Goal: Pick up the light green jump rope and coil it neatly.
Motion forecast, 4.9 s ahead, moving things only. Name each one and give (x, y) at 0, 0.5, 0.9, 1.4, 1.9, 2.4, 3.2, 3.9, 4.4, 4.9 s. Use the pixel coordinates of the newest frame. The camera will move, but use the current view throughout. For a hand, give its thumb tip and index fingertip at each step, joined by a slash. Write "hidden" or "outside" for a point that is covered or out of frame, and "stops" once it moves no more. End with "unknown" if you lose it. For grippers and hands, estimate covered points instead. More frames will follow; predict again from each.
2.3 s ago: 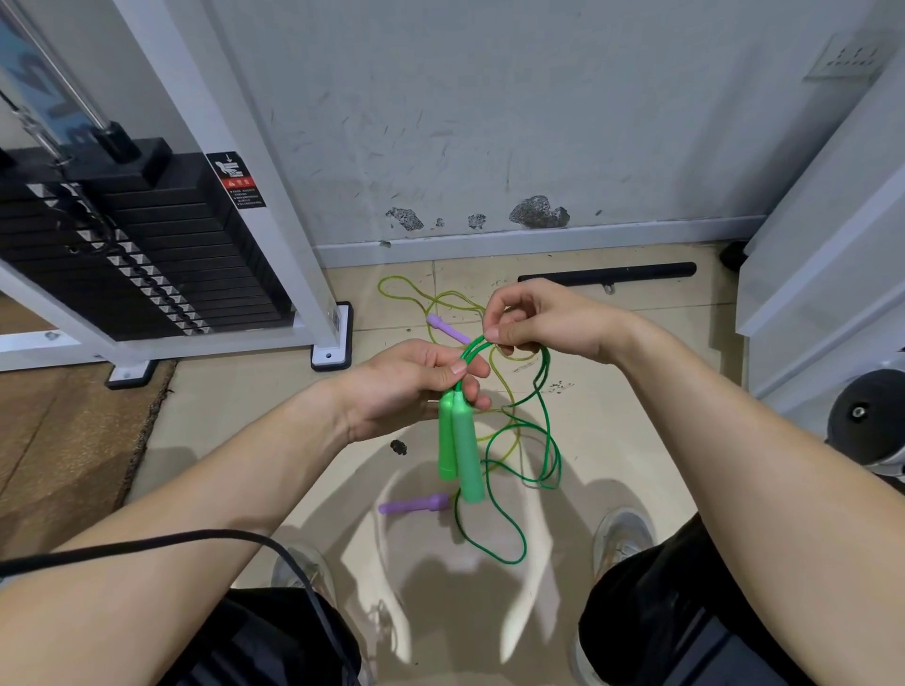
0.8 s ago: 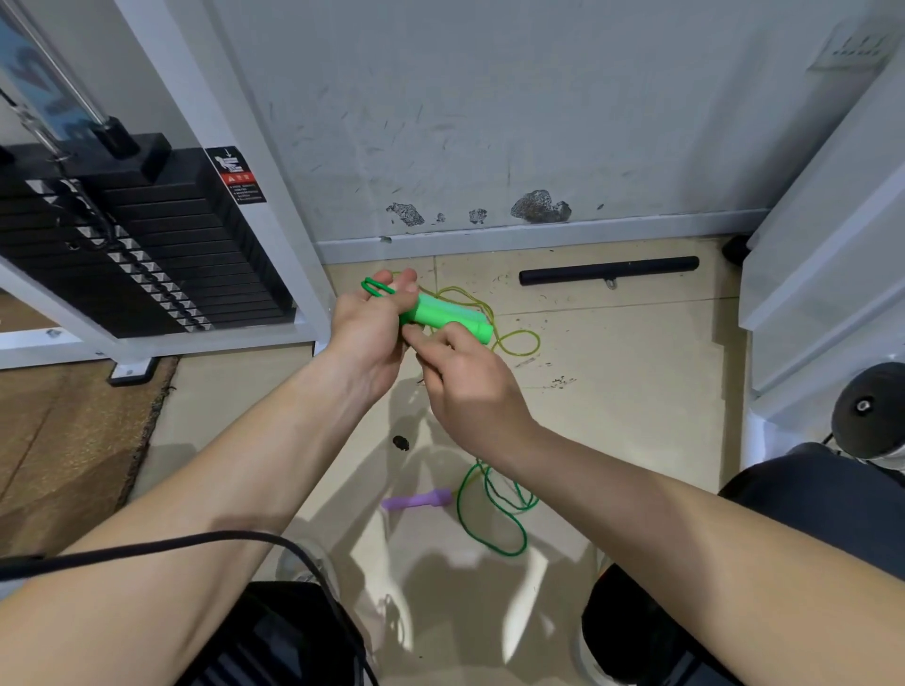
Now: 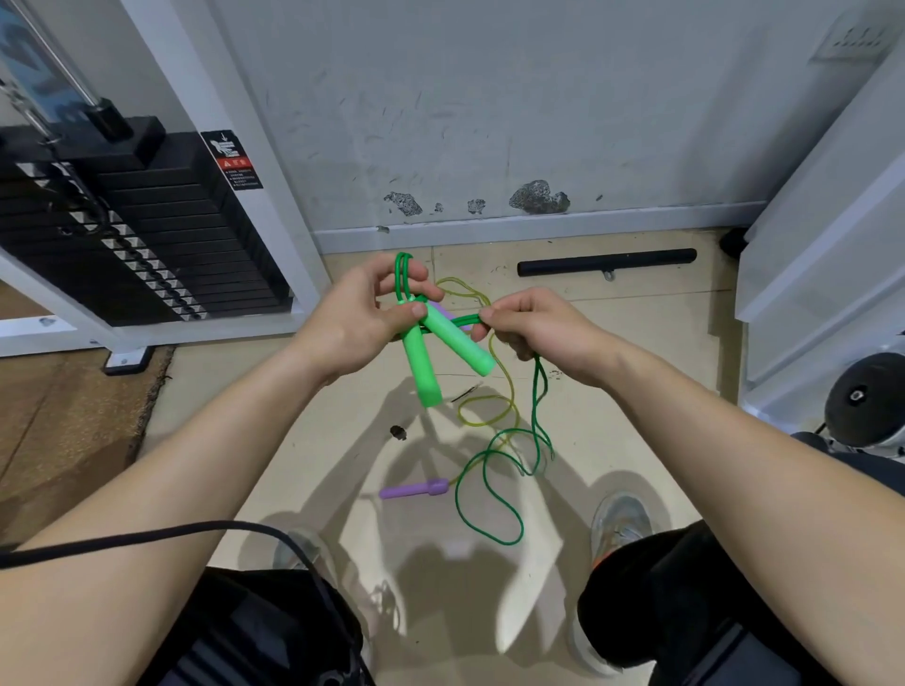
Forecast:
light green jump rope: (431, 337) (436, 338) (455, 292) (447, 292) (449, 317) (467, 349) (457, 306) (453, 302) (457, 357) (464, 319)
left hand: (417, 305)/(421, 278) (428, 302)/(426, 277) (419, 293)/(405, 280) (435, 293)/(421, 292) (433, 308)/(429, 290) (457, 332)/(448, 301) (428, 316)/(437, 303) (433, 290)/(423, 284) (456, 348)/(442, 314) (441, 310)/(417, 307)
right hand: (481, 314)/(478, 341) (460, 317)/(477, 349) (440, 345)/(436, 318) (457, 345)/(442, 315) (477, 362)/(480, 364) (491, 333)/(486, 334) (456, 352)/(465, 385) (476, 348)/(475, 356) (490, 324)/(497, 351) (459, 350)/(455, 358)

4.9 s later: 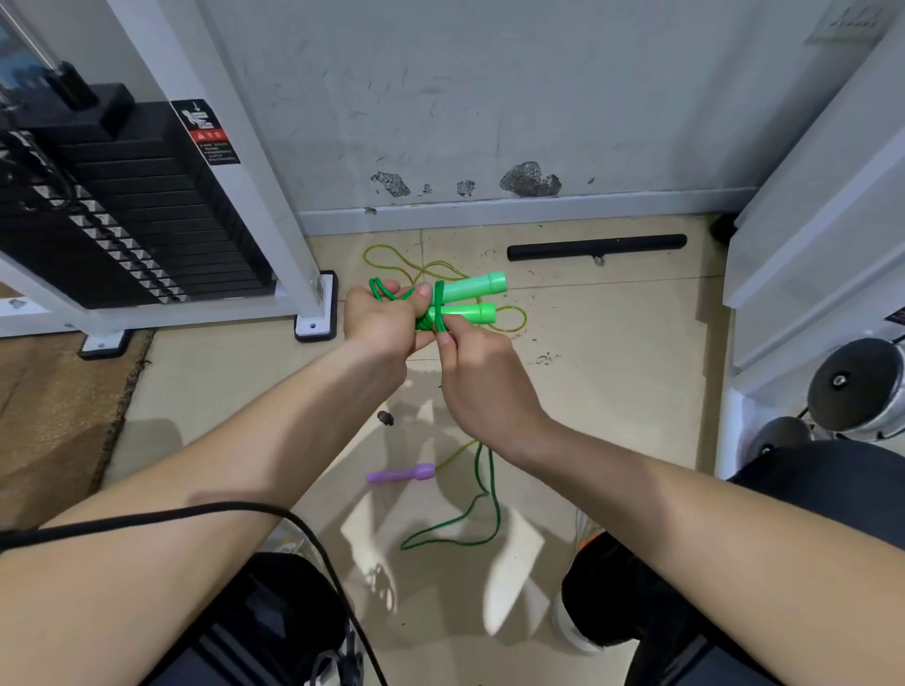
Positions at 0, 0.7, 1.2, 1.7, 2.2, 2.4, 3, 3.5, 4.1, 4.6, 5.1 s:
light green jump rope: (448, 301) (432, 287) (435, 322) (433, 284) (442, 345) (435, 325) (428, 282) (429, 329) (431, 285) (421, 283) (412, 281)
left hand: (425, 292)/(400, 288) (424, 260)/(429, 267) (447, 304)/(410, 268) (419, 257)/(402, 267) (457, 326)/(435, 286) (445, 298)/(415, 263) (413, 254)/(408, 258) (441, 303)/(409, 269) (413, 258)/(402, 270) (407, 258)/(412, 265) (391, 255)/(382, 261)
right hand: (443, 333)/(439, 341) (435, 337)/(463, 381) (472, 301)/(469, 331) (447, 322)/(431, 342) (473, 339)/(475, 347) (478, 317)/(460, 318) (439, 314)/(468, 356) (474, 317)/(494, 343) (454, 313)/(443, 353) (450, 315)/(449, 337) (465, 308)/(482, 339)

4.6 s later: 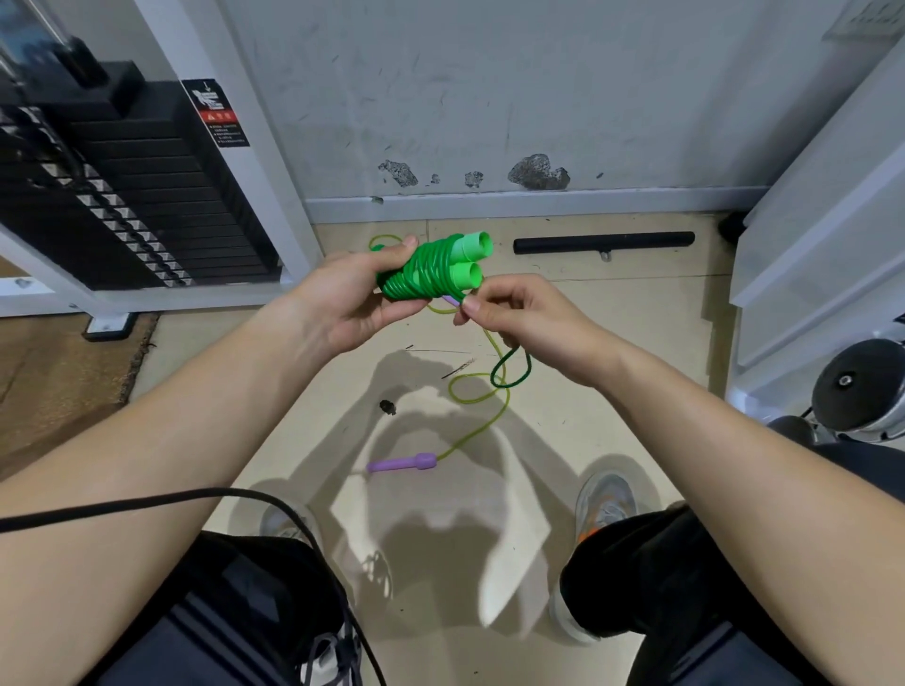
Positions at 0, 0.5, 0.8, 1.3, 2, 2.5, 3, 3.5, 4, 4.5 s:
light green jump rope: (431, 269) (422, 266) (433, 279) (439, 283) (449, 294) (453, 319) (445, 342) (445, 310) (448, 318) (453, 307)
left hand: (417, 243)/(422, 251) (402, 239)/(393, 246) (424, 246)/(433, 247) (436, 258)/(447, 257) (462, 280)/(470, 276) (470, 316)/(479, 310) (467, 346)/(479, 333) (457, 301)/(475, 298) (471, 295)/(472, 303) (463, 292)/(479, 295)
right hand: (460, 301)/(459, 323) (475, 294)/(492, 325) (491, 303)/(525, 312) (481, 276)/(496, 309) (490, 272)/(487, 312) (486, 300)/(487, 336) (486, 314)/(493, 351) (485, 303)/(488, 332) (486, 323)/(483, 334) (483, 314)/(485, 319)

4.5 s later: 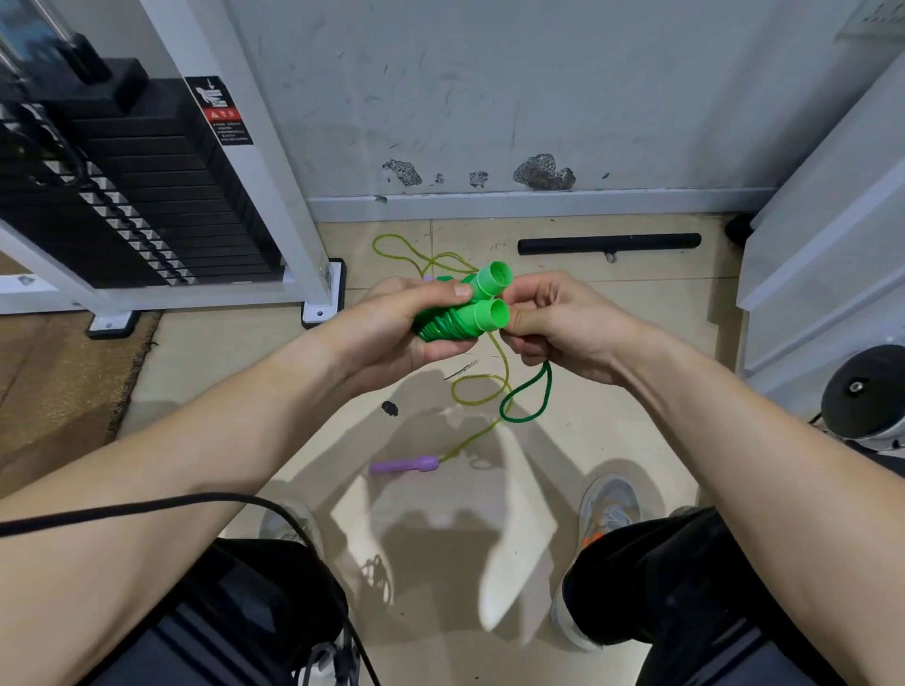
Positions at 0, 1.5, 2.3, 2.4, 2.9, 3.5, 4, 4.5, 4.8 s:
light green jump rope: (458, 310) (489, 305) (482, 348) (483, 355) (487, 354) (477, 378) (499, 362) (499, 389) (499, 382)
left hand: (468, 294)/(485, 298) (450, 289)/(461, 310) (461, 319)/(458, 350) (465, 327)/(458, 362) (468, 341)/(445, 375) (424, 370)/(426, 386) (420, 378)/(432, 378) (458, 396)/(455, 413) (454, 372)/(461, 390)
right hand: (488, 317)/(490, 322) (482, 364)/(486, 375) (511, 364)/(530, 367) (500, 377)/(524, 376) (484, 378)/(516, 363) (476, 343)/(482, 356) (479, 294)/(485, 316) (455, 312)/(436, 335) (451, 321)/(461, 357)

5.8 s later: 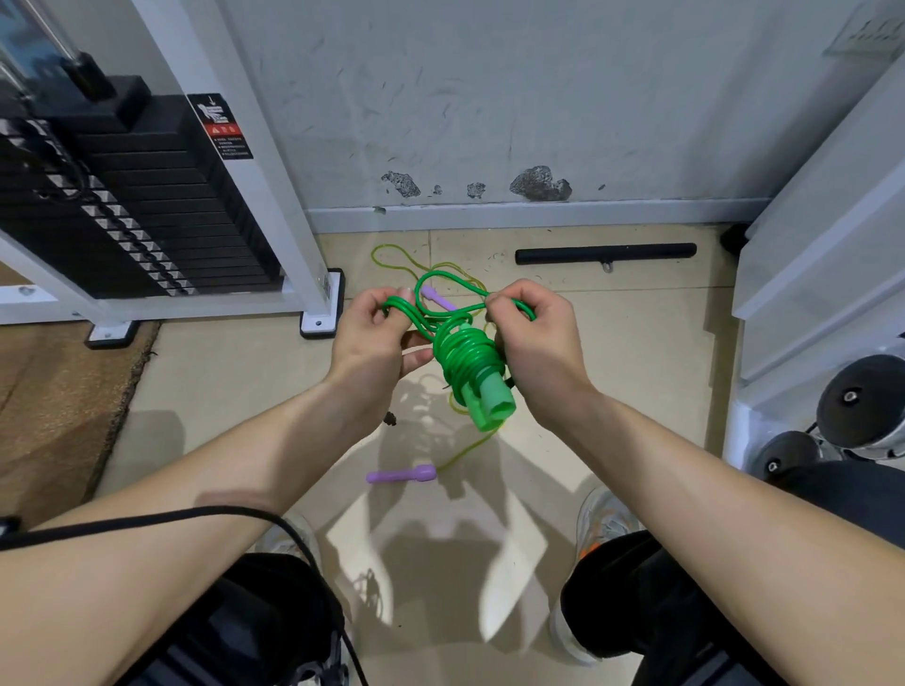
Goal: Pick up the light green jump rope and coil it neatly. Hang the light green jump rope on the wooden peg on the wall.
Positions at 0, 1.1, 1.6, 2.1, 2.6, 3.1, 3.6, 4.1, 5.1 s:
light green jump rope: (470, 362) (479, 391) (463, 380) (435, 369) (433, 384) (451, 389) (450, 392) (459, 321) outside
left hand: (410, 290)/(411, 297) (410, 355)/(428, 329) (384, 302)/(401, 282) (451, 279)/(431, 285) (449, 333)/(465, 324) (476, 347)/(490, 357) (500, 368)/(491, 338) (452, 211)/(453, 219) unknown
right hand: (492, 303)/(491, 319) (478, 341)/(481, 361) (446, 345)/(465, 350) (436, 310)/(435, 282) (465, 270)/(462, 273) (474, 263)/(472, 265) (465, 267)/(457, 269) (497, 181)/(503, 179) unknown

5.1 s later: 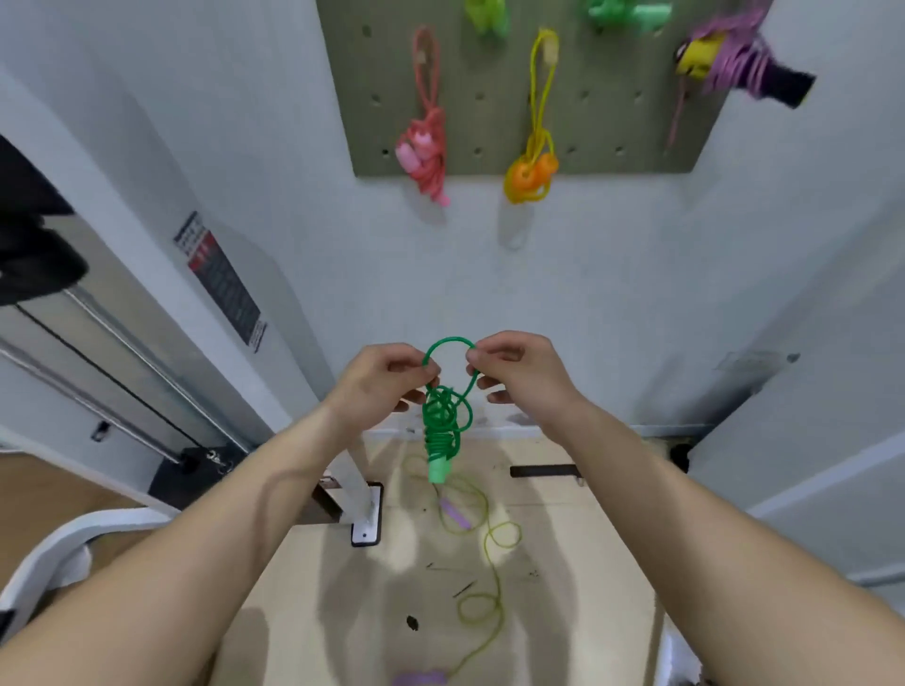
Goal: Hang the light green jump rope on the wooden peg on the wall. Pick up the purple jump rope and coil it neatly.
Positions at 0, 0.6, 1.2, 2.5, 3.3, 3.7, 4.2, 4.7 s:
light green jump rope: (443, 426) (383, 243) (391, 26) outside outside hidden hidden hidden
left hand: (433, 366)/(436, 376) (346, 2)/(340, 14) outside outside (414, 306)/(403, 275) (435, 477)/(430, 458) (442, 595)/(439, 576) (426, 678)/(428, 656)
right hand: (468, 354)/(471, 355) outside/(421, 0) outside outside (506, 295)/(502, 260) (482, 472)/(482, 451) (496, 597)/(493, 572) (468, 606)/(470, 588)

